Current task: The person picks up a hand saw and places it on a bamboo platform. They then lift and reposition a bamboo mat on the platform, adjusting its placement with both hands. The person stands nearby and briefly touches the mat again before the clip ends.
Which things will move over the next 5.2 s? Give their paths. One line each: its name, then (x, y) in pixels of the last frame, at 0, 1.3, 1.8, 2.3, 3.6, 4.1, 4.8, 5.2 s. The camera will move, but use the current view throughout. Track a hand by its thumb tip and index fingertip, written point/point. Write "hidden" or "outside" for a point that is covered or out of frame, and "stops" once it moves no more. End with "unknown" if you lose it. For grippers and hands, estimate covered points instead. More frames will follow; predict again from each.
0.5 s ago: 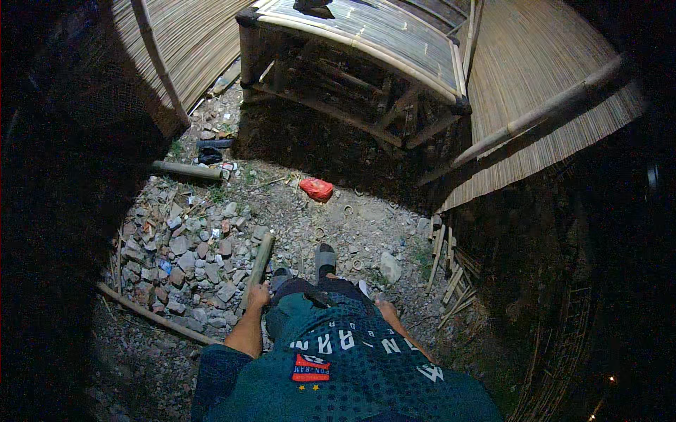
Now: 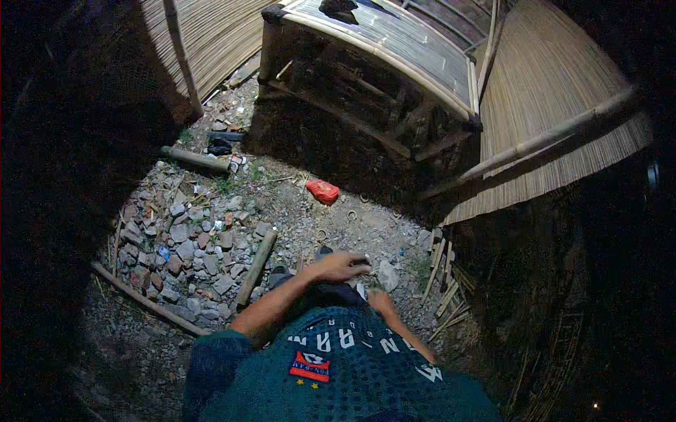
left hand: (369, 270)/(365, 265) (265, 240)/(256, 243) (266, 208)/(264, 223) (298, 62)/(293, 65) (391, 29)/(391, 30) (392, 34)/(391, 30) (391, 40)/(388, 32) (391, 40)/(388, 32)
right hand: (361, 292)/(367, 294) (367, 304)/(370, 307) (413, 167)/(416, 173) (422, 85)/(424, 90) (404, 43)/(407, 46) (404, 44)/(407, 46) (399, 45)/(401, 47) (399, 47)/(402, 49)

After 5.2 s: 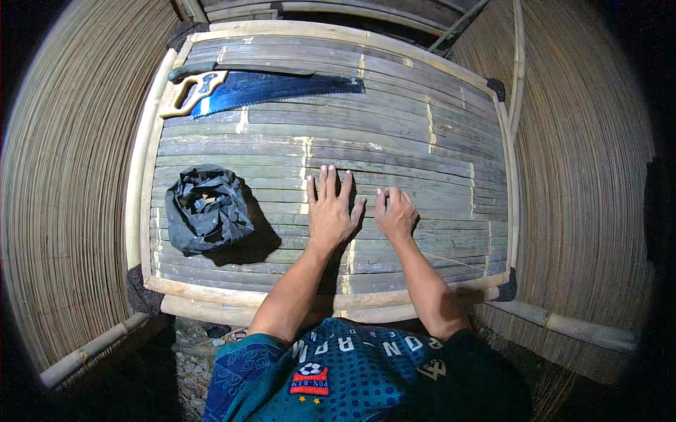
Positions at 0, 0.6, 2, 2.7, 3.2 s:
left hand: (363, 200)/(348, 171) (363, 200)/(348, 172) (371, 210)/(345, 169) (368, 206)/(337, 169) (345, 222)/(321, 184)
right hand: (381, 192)/(388, 195) (381, 191)/(387, 195) (380, 189)/(388, 194) (375, 192)/(395, 170) (431, 220)/(452, 207)

